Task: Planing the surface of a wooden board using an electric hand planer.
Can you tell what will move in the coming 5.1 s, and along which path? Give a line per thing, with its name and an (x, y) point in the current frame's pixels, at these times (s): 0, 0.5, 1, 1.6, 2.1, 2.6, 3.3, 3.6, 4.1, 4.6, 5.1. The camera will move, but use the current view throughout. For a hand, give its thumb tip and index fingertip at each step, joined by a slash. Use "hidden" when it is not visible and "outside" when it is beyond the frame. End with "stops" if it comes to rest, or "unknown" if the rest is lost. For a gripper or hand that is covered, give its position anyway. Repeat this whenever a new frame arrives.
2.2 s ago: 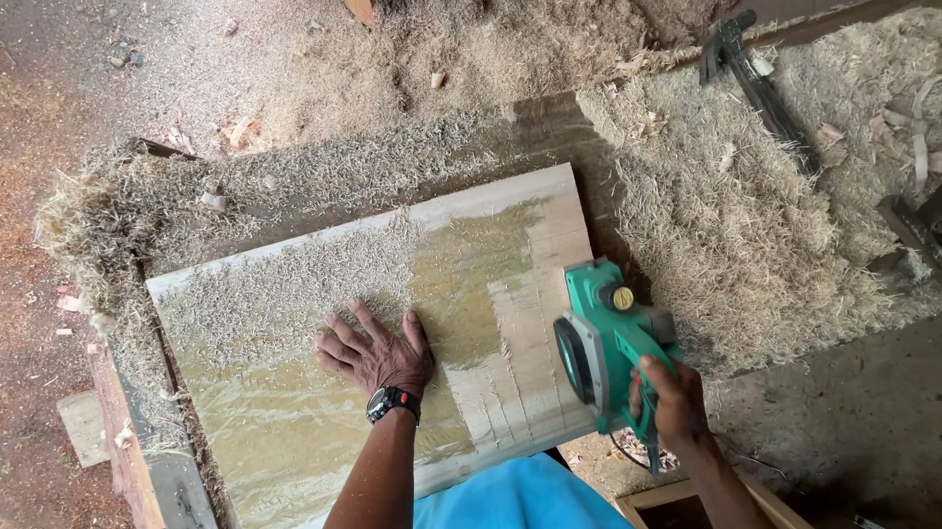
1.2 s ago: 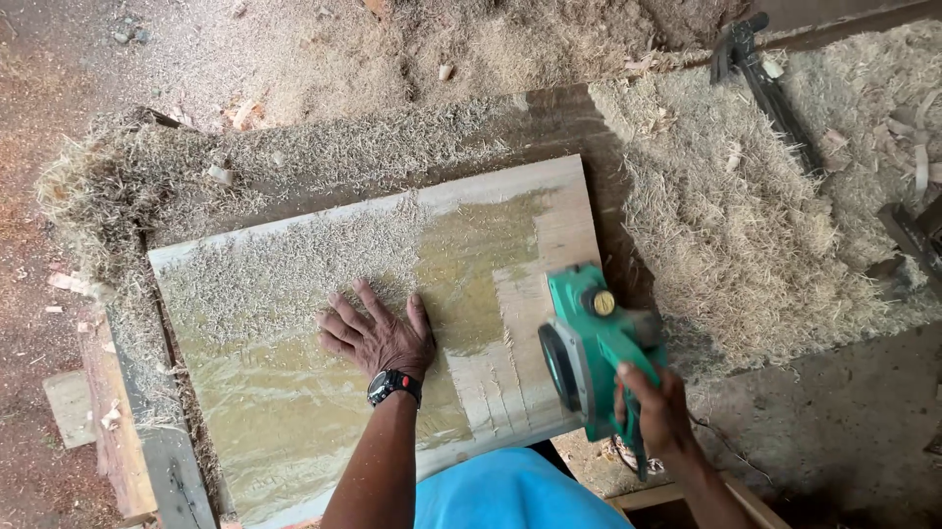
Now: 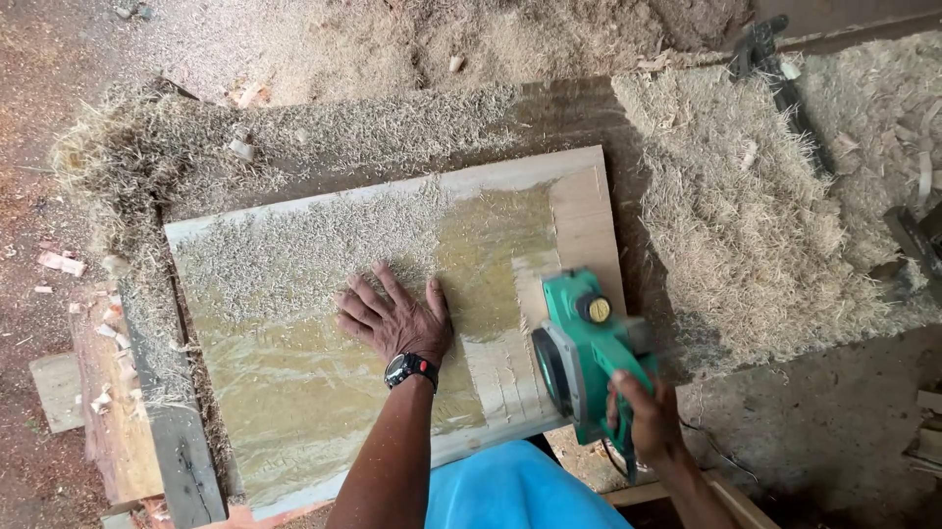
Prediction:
green electric hand planer: (592, 360) (564, 226) (569, 313) (544, 248) (567, 248) (595, 312) (602, 241) (619, 329) (599, 166) (633, 323) (622, 228)
right hand: (618, 365)/(612, 382) (588, 201)/(585, 229) (596, 310)/(592, 333) (567, 230)/(566, 259) (590, 237)/(583, 266) (622, 311)/(614, 334) (632, 229)/(623, 253) (653, 336)/(643, 354) (623, 141)/(616, 173) (662, 323)/(652, 343) (648, 208)/(641, 232)

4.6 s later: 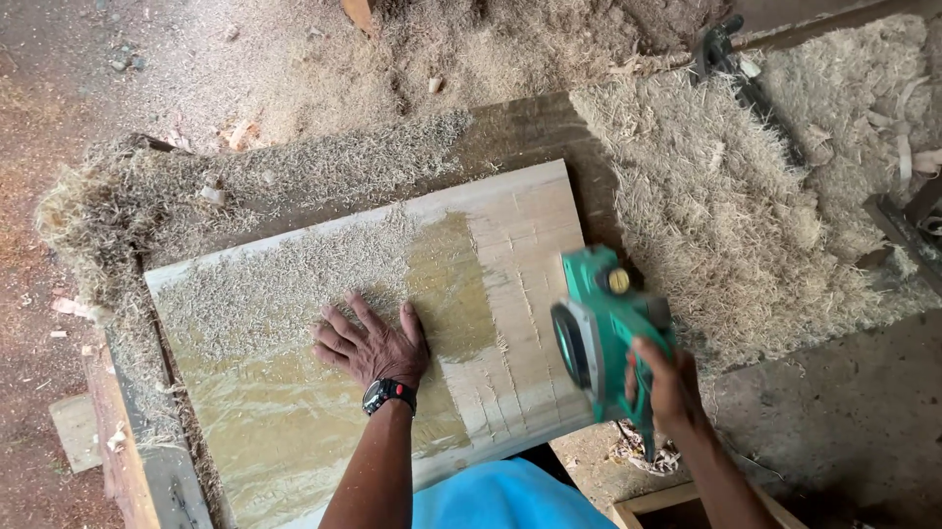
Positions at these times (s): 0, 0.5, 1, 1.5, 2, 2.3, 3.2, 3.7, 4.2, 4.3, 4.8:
green electric hand planer: (608, 338) (586, 245) (581, 263) (578, 326) (538, 186) (559, 299) (523, 274) (521, 234) (598, 416) (592, 399) (551, 246)
right hand: (636, 337)/(630, 357) (609, 223)/(606, 247) (607, 253)/(604, 276) (603, 329)/(599, 351) (555, 156)/(557, 188) (582, 297)/(580, 315) (544, 260)/(544, 286) (540, 218)/(541, 246) (626, 441)/(619, 454) (620, 416)/(613, 432) (575, 233)/(572, 259)

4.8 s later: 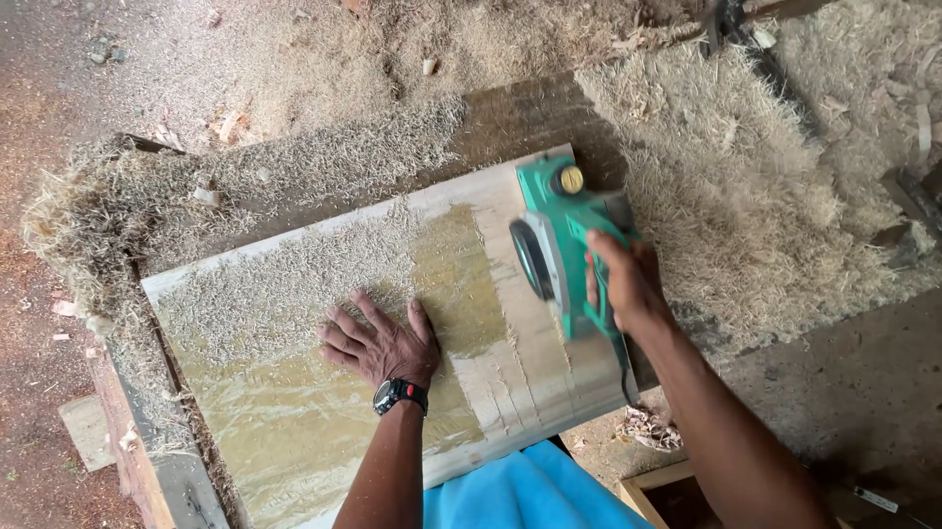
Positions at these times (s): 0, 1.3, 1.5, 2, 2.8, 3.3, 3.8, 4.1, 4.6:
green electric hand planer: (568, 247) (620, 355) (607, 301) (575, 177) (736, 491) (699, 459) (676, 439) (689, 439) (671, 458)
wide pale wooden board with olive coating: (386, 338) (386, 338) (386, 338) (386, 338) (386, 338) (386, 338) (386, 338) (402, 369) (403, 423)
left hand: (416, 306)/(353, 293) (410, 306)/(346, 292) (411, 305)/(346, 292) (412, 308)/(346, 294) (484, 328)/(460, 296) (588, 401)/(602, 378) (413, 452)/(419, 436) (403, 459)/(424, 445) outside
right hand: (594, 232)/(591, 259) (653, 370)/(643, 387) (636, 307)/(629, 327) (600, 143)/(596, 175) (777, 478)/(759, 488) unknown

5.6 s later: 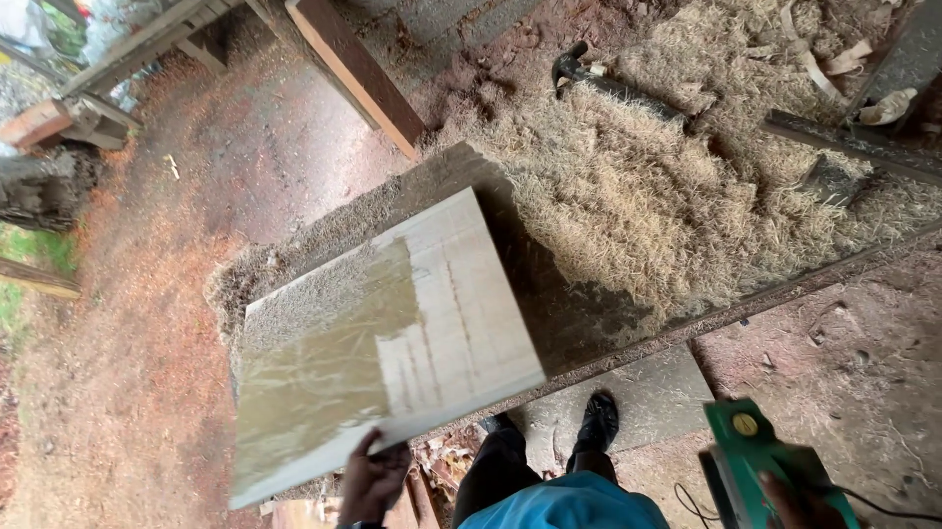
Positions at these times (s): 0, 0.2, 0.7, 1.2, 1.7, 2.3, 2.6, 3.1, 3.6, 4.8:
green electric hand planer: (765, 478) (698, 434) (492, 309) (468, 247) (433, 173) (491, 250) (467, 203) (450, 198) (430, 207) (403, 183)
wide pale wooden board with olive coating: (380, 342) (390, 338) (371, 318) stops
left hand: (372, 427)/(386, 433) (406, 425)/(431, 436) (355, 303)/(336, 309) (376, 294)/(344, 297) (380, 297)/(347, 300) (382, 298)/(349, 298) (382, 300)/(349, 302) (381, 300)/(347, 302) (379, 298)/(344, 300) (385, 301)/(352, 303)
right hand: (776, 476)/(782, 462) (701, 431)/(711, 439) (501, 291)/(514, 318) (476, 230)/(487, 256) (437, 148)/(447, 171) (499, 236)/(509, 257) (476, 180)/(484, 202) (456, 182)/(466, 203) (434, 189)/(444, 215) (402, 162)/(415, 185)

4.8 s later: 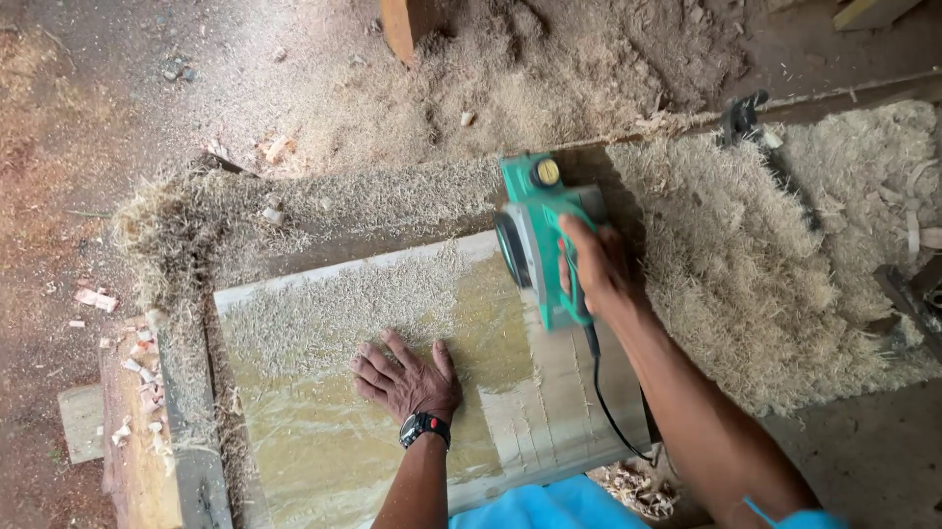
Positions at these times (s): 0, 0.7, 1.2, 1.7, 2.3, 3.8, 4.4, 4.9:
green electric hand planer: (549, 242) (542, 259) (590, 345) (560, 231) (621, 349) (607, 234) (591, 287) (584, 316)
left hand: (438, 342)/(382, 329) (439, 340)/(383, 328) (441, 340)/(386, 328) (441, 342)/(386, 329) (407, 359)/(344, 267) (403, 365)/(344, 262) stops
right hand: (566, 220)/(562, 249) (558, 234)/(557, 262) (611, 338)/(608, 359) (580, 204)/(579, 234) (647, 340)/(641, 360) (630, 204)/(625, 232) (616, 269)/(613, 294) (607, 306)/(604, 329)

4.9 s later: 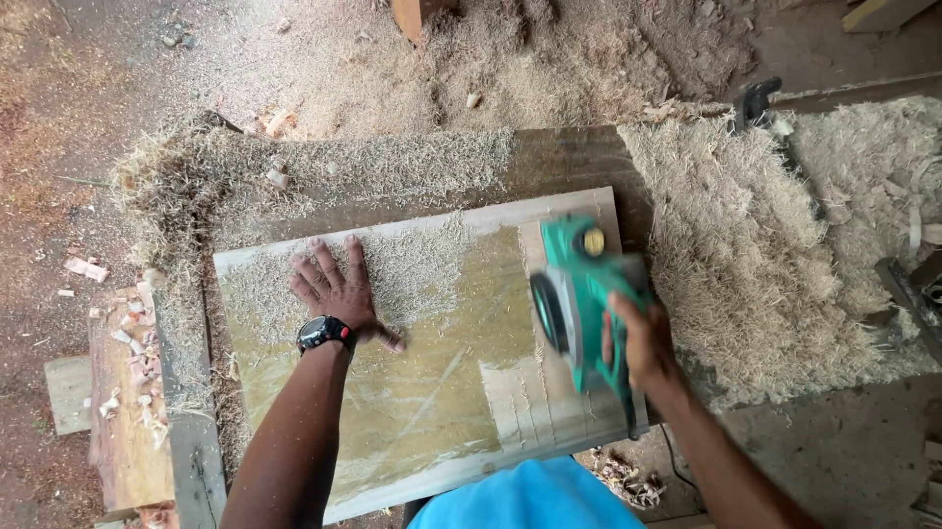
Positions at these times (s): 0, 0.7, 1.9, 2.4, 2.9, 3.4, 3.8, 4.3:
green electric hand planer: (589, 306) (551, 215) (582, 303) (593, 338) (587, 211) (624, 332) (612, 205) (626, 403)
right hand: (612, 296)/(608, 319) (570, 185)/(567, 217) (603, 298)/(596, 321) (619, 340)/(610, 361) (610, 187)/(604, 217) (654, 333)/(643, 353) (636, 182)/(626, 211) (654, 418)/(640, 433)

